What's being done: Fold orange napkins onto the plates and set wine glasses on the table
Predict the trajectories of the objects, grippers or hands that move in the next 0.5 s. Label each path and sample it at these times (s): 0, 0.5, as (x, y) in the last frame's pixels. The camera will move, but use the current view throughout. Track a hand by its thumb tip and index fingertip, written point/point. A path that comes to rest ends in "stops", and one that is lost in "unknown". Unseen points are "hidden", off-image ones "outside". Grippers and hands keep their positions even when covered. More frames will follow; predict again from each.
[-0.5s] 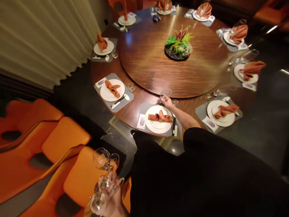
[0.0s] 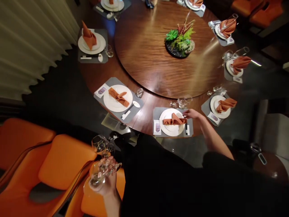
right hand: (178, 109)/(181, 113) (53, 129)/(76, 133)

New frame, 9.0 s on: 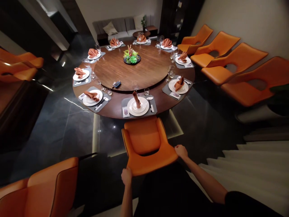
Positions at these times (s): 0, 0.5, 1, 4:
left hand: (127, 167)/(129, 172) (122, 147)/(125, 149) unknown
right hand: (176, 147)/(175, 149) (165, 121)/(163, 121) (156, 106)/(155, 106) (179, 147)/(180, 149)

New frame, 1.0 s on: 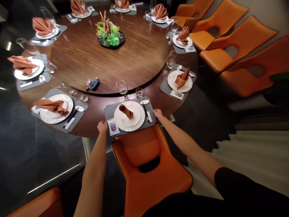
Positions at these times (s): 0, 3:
orange armchair: (147, 169) (152, 163)
gray placemat with place setting: (131, 117) (137, 121)
right hand: (153, 111)/(151, 111) (187, 168)/(187, 167)

